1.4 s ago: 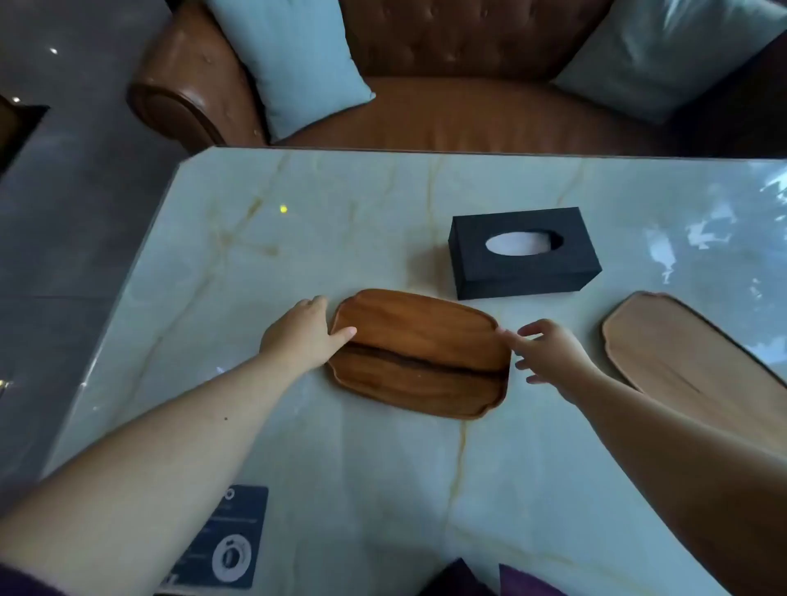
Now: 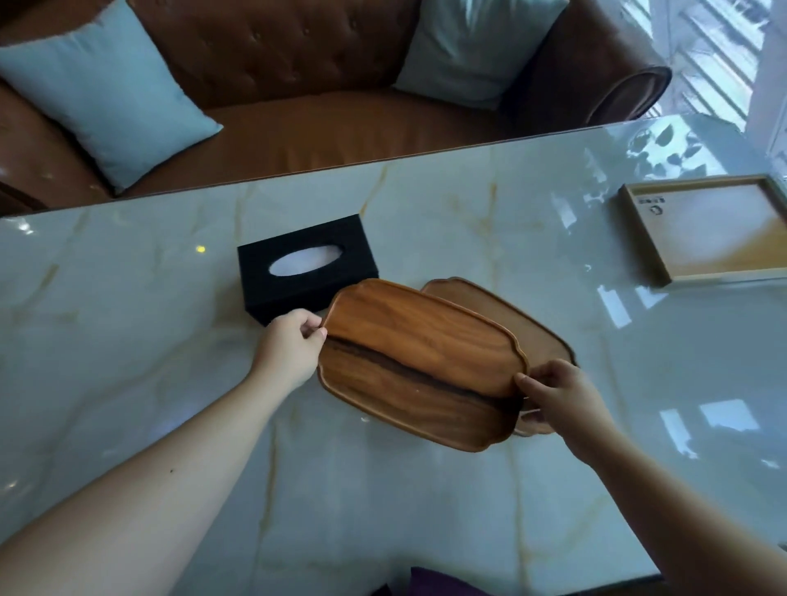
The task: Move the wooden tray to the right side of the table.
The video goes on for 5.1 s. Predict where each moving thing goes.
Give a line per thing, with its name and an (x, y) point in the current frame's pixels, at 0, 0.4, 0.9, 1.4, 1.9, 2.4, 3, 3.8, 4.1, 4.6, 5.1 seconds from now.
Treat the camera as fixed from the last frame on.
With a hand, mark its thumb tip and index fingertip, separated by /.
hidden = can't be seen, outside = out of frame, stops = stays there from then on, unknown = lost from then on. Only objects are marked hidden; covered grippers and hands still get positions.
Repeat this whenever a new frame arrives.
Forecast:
dark-striped wooden tray: (422, 364) (520, 346) (536, 342) (533, 338) (534, 337) (530, 344) (536, 349) (563, 379) (681, 358) outside outside
left hand: (322, 328)/(322, 326) (398, 300)/(398, 296) (413, 307)/(408, 301) (402, 306)/(413, 303) (402, 306)/(409, 305) (410, 335)/(397, 344) (416, 357)/(402, 366) (442, 357)/(432, 367) (515, 352)/(506, 361) (660, 346)/(650, 350) (704, 357)/(681, 348)
right hand: (516, 377)/(527, 385) (573, 387)/(583, 396) (579, 384)/(590, 392) (575, 385)/(588, 394) (575, 381)/(587, 387) (581, 377)/(587, 389) (585, 345)/(585, 351) (640, 377)/(632, 383) (708, 359)/(703, 364) outside outside

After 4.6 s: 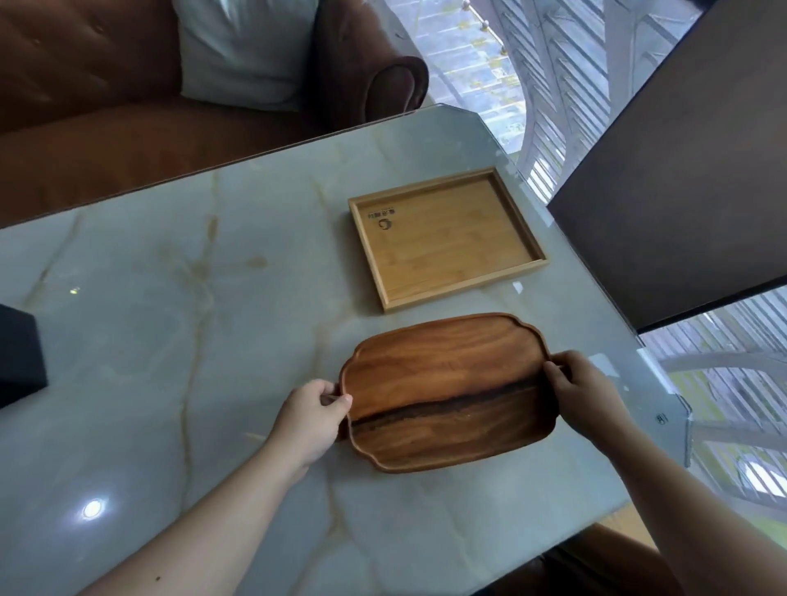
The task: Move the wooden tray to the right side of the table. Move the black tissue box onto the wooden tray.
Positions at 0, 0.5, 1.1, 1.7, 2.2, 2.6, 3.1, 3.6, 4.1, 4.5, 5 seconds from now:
dark-striped wooden tray: (448, 392) (492, 381) (497, 380) (506, 384) stops
black tissue box: (17, 355) (17, 355) (17, 355) (17, 355) (17, 355) (17, 355) (20, 362) (80, 400) (228, 336) (366, 265) (432, 232)
left hand: (350, 396)/(346, 400) (408, 392)/(398, 381) (418, 397)/(415, 394) (168, 437)/(151, 382) outside outside outside outside (141, 409)/(115, 300) (323, 311)/(301, 215) (411, 270)/(381, 191)
right hand: (546, 363)/(543, 365) (588, 349)/(583, 352) (569, 350)/(587, 335) (248, 416)/(254, 353) (2, 435)/outside outside outside (42, 451)/outside (237, 380)/(195, 294) (403, 304)/(366, 218) (477, 257)/(432, 184)

